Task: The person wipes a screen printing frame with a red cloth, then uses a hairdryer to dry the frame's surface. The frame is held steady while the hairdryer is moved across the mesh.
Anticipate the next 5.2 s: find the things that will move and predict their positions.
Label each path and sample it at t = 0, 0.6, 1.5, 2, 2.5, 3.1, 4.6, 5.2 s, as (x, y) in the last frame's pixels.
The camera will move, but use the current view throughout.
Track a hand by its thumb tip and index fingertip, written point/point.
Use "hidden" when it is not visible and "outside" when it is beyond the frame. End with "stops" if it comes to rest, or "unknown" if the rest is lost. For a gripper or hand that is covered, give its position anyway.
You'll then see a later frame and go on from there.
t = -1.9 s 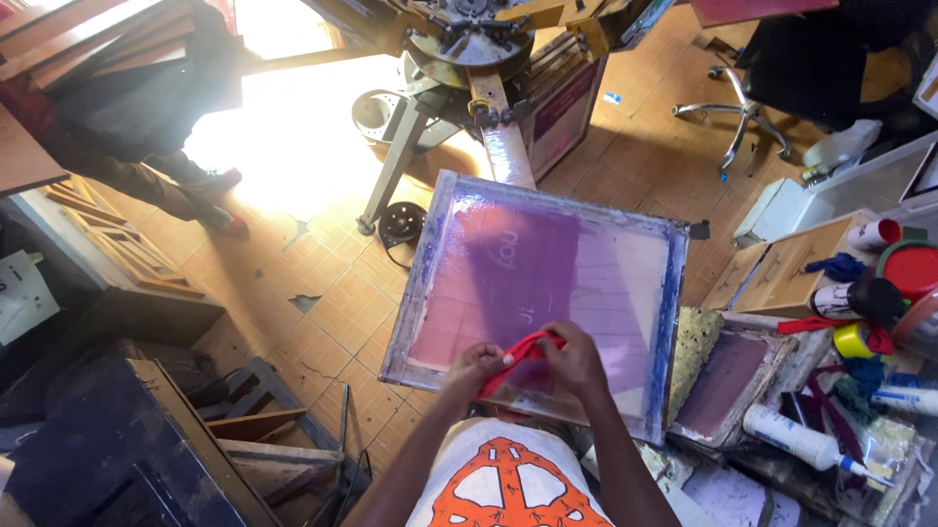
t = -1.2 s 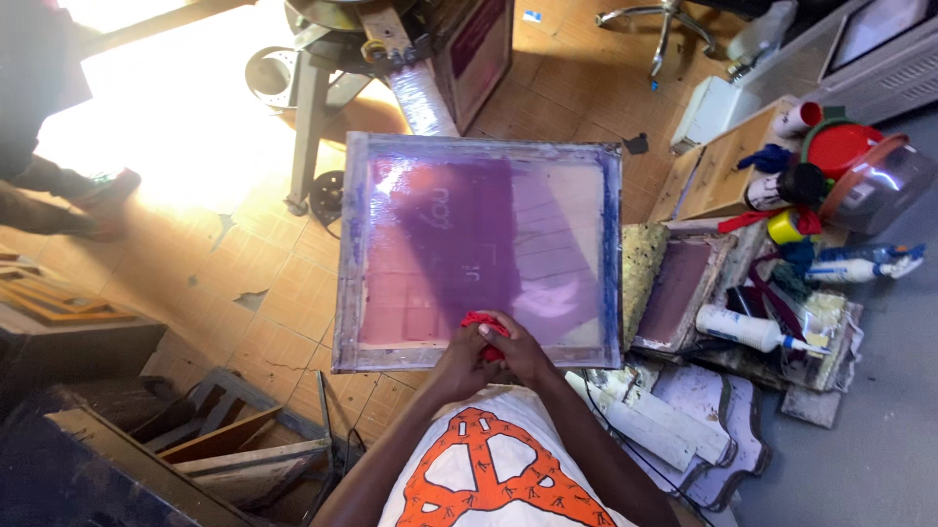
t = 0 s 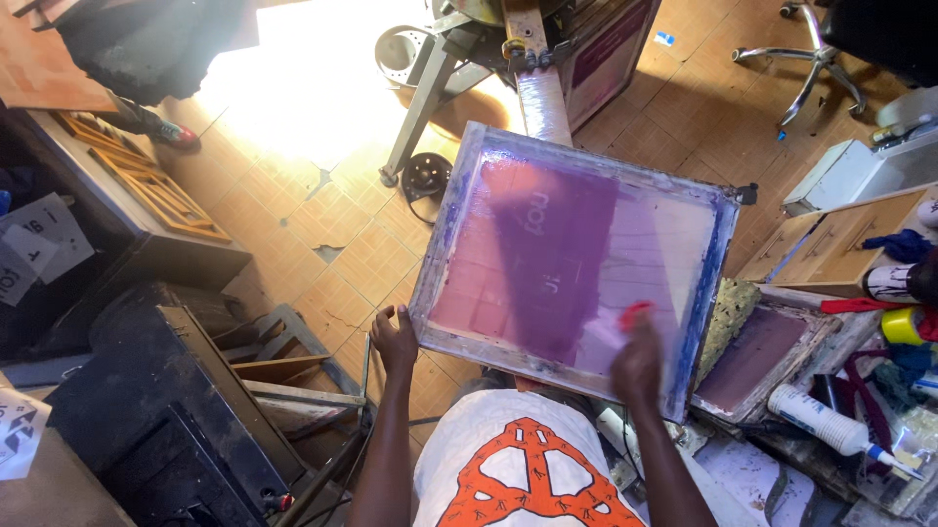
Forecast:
red cloth: (633, 315) (627, 307) (659, 287) (697, 272) (648, 246) (702, 210) (625, 349) (600, 338)
left hand: (401, 307)/(393, 310) (415, 301)/(402, 296) (421, 297)/(410, 290) (428, 278)/(417, 272) (423, 282)/(413, 276) (424, 276)/(414, 271) (438, 295)/(428, 288) (444, 304)/(433, 295)
right hand: (633, 344)/(632, 316) (634, 342)/(628, 313) (664, 309)/(667, 283) (684, 281)/(677, 276) (665, 249)/(658, 241) (697, 214)/(691, 217) (619, 368)/(613, 353) (615, 350)/(606, 335)

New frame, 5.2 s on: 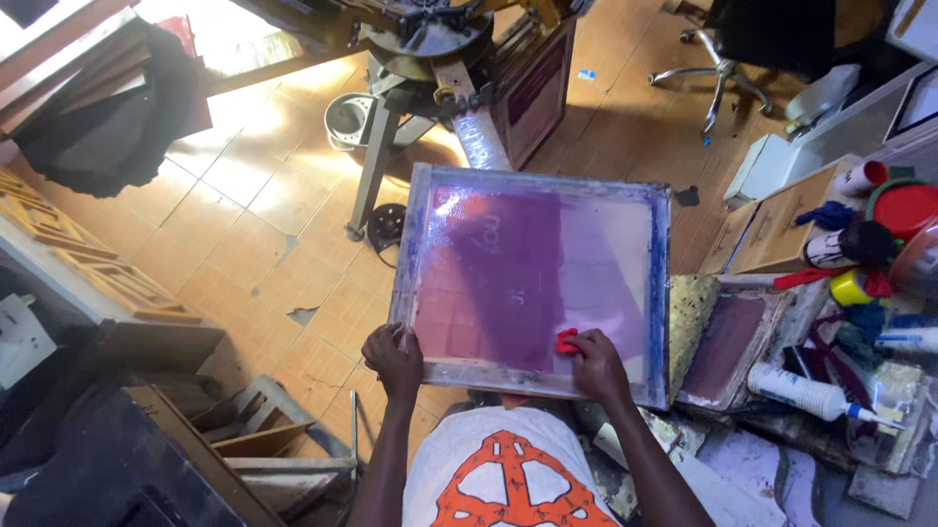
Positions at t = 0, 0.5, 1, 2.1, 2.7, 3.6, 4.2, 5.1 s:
red cloth: (566, 341) (606, 316) (584, 291) (560, 224) (568, 240) (562, 190) (555, 197) (418, 272)
left hand: (412, 334)/(401, 328) (403, 331)/(388, 322) (392, 303)/(386, 295) (427, 276)/(425, 274) (515, 159)/(504, 143) (400, 311)/(405, 316) (407, 324)/(410, 323) (378, 326)/(381, 327)
right hand: (581, 349)/(571, 337) (608, 336)/(609, 312) (581, 296)/(594, 282) (557, 240)/(554, 228) (567, 255)/(568, 236) (560, 208)/(560, 196) (552, 210)/(551, 198) (432, 286)/(426, 279)

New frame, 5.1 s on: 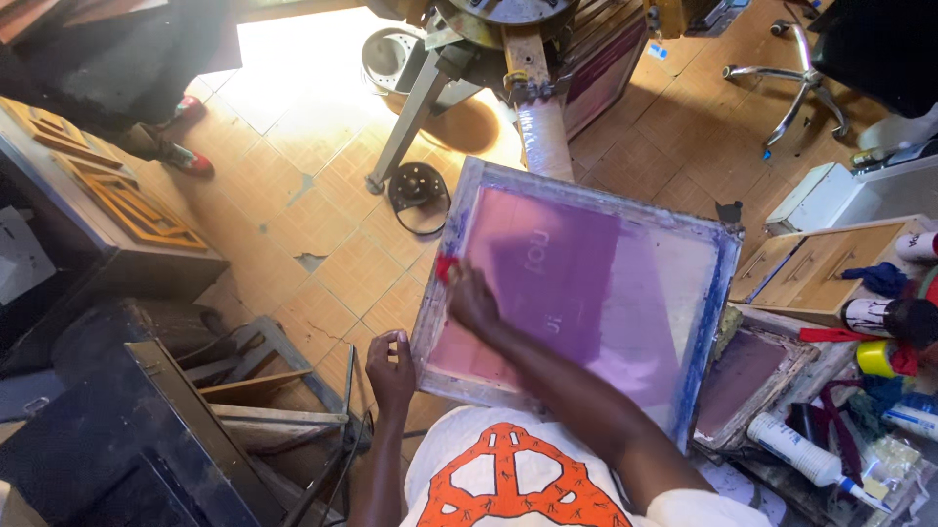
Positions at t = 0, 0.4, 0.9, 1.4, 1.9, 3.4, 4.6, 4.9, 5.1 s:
red cloth: (446, 269) (431, 374) (448, 334) (589, 210) (553, 185) (679, 388) (698, 301) (700, 299) (710, 299)
left hand: (400, 333)/(402, 333) (410, 335)/(410, 334) (413, 328)/(414, 327) (425, 317)/(424, 316) (433, 306)/(431, 306) (449, 329)/(446, 330) (458, 311)/(456, 313) (459, 307)/(457, 307) (458, 307)/(458, 305)
right hand: (458, 287)/(453, 278) (435, 382)/(431, 375) (445, 336)/(448, 319) (589, 210)/(603, 189) (547, 200)/(557, 177) (665, 403)/(678, 382) (681, 307)/(687, 294) (691, 306)/(701, 293) (703, 305)/(703, 295)

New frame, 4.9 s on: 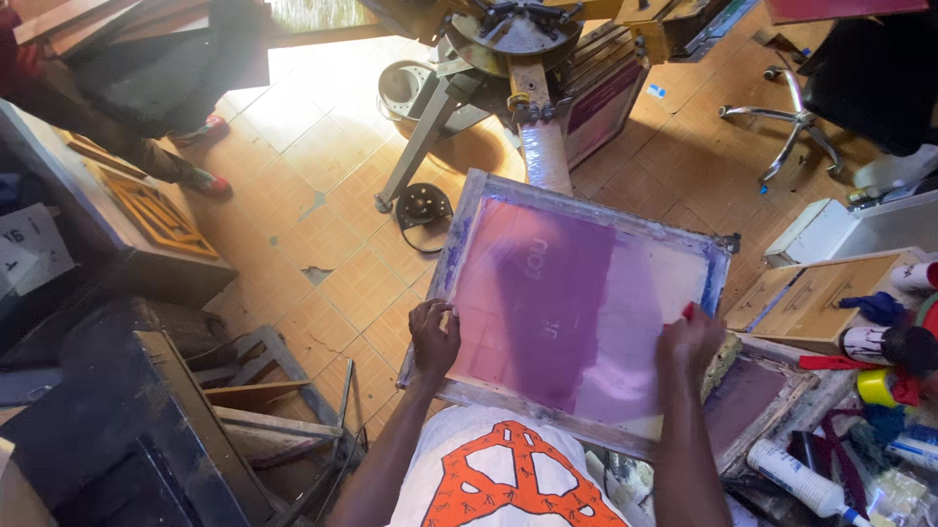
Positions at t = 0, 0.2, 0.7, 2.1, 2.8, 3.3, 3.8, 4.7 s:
red cloth: (689, 312) (699, 312) (690, 297) (653, 270) (683, 394) (665, 376) (651, 395) (604, 376)
left hand: (454, 309)/(452, 309) (453, 309)/(453, 307) (457, 302)/(456, 302) (466, 306)/(457, 298) (465, 312)/(457, 304) (447, 343)/(440, 337) (438, 358)/(431, 352) (450, 356)/(435, 340)
right hand: (680, 318)/(690, 306) (691, 317)/(692, 308) (687, 303)/(685, 289) (663, 279)/(654, 266) (680, 398)/(684, 384) (658, 388)/(670, 369) (645, 403)/(657, 384) (606, 388)/(613, 370)

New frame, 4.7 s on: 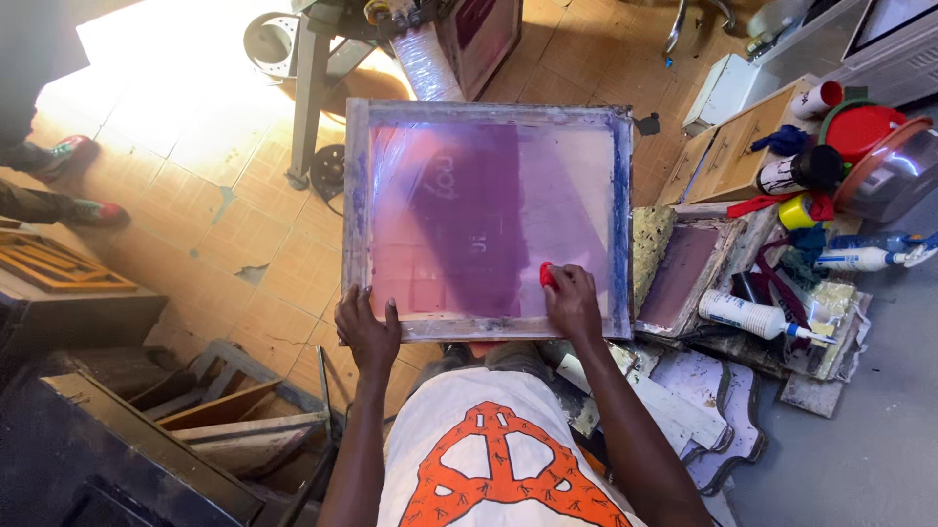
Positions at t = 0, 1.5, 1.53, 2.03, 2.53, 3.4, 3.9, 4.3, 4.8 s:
red cloth: (547, 275) (650, 303) (648, 306) (570, 316) (645, 342) (717, 300) (742, 269) stops
black hairdryer: (747, 287) (747, 287) (747, 287) (747, 287) (747, 287) (747, 287) (747, 287) (750, 301) (759, 370)
white spray bottle with blue nozzle: (746, 316) (746, 316) (746, 316) (746, 316) (746, 316) (746, 316) (747, 327) (755, 330) (792, 329)
left hand: (391, 301)/(370, 291) (348, 310)/(333, 297) (349, 308)/(336, 296) (510, 313)/(507, 300) (644, 352)/(636, 329) (723, 289)/(712, 294) (713, 311)/(717, 296) (717, 341)/(740, 313) (765, 337)/(782, 318)
right hand: (550, 285)/(552, 266) (663, 284)/(662, 281) (662, 285)/(659, 285) (579, 295)/(577, 290) (625, 337)/(629, 323) (742, 314)/(753, 313) (705, 336)/(703, 339) (708, 335)/(713, 334) (693, 340)/(708, 346)

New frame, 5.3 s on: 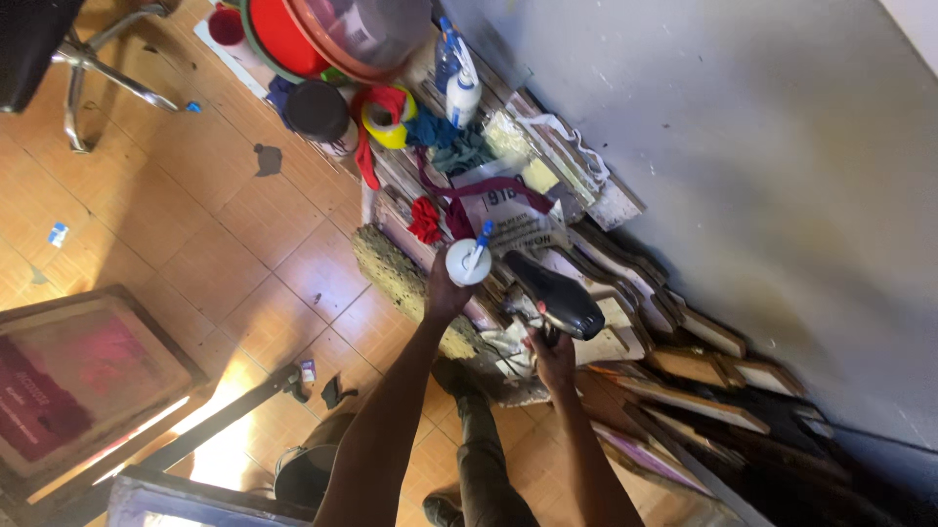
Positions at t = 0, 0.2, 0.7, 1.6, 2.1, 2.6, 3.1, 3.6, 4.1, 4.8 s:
black hairdryer: (560, 300) (576, 343) (615, 381) (513, 328) (541, 369) (531, 453) outside outside outside outside
white spray bottle with blue nozzle: (467, 262) (466, 266) (467, 272) (520, 281) stops
left hand: (482, 275)/(454, 240) (482, 280)/(459, 244) (478, 295)/(455, 260) (482, 322)/(471, 310) (511, 358)/(512, 346) (497, 406)/(497, 397) outside outside outside outside
right hand: (529, 328)/(535, 334) (551, 376)/(561, 382) (579, 418)/(591, 417) (506, 389)/(515, 359) (532, 421)/(538, 383) (526, 474)/(529, 464) outside outside outside outside

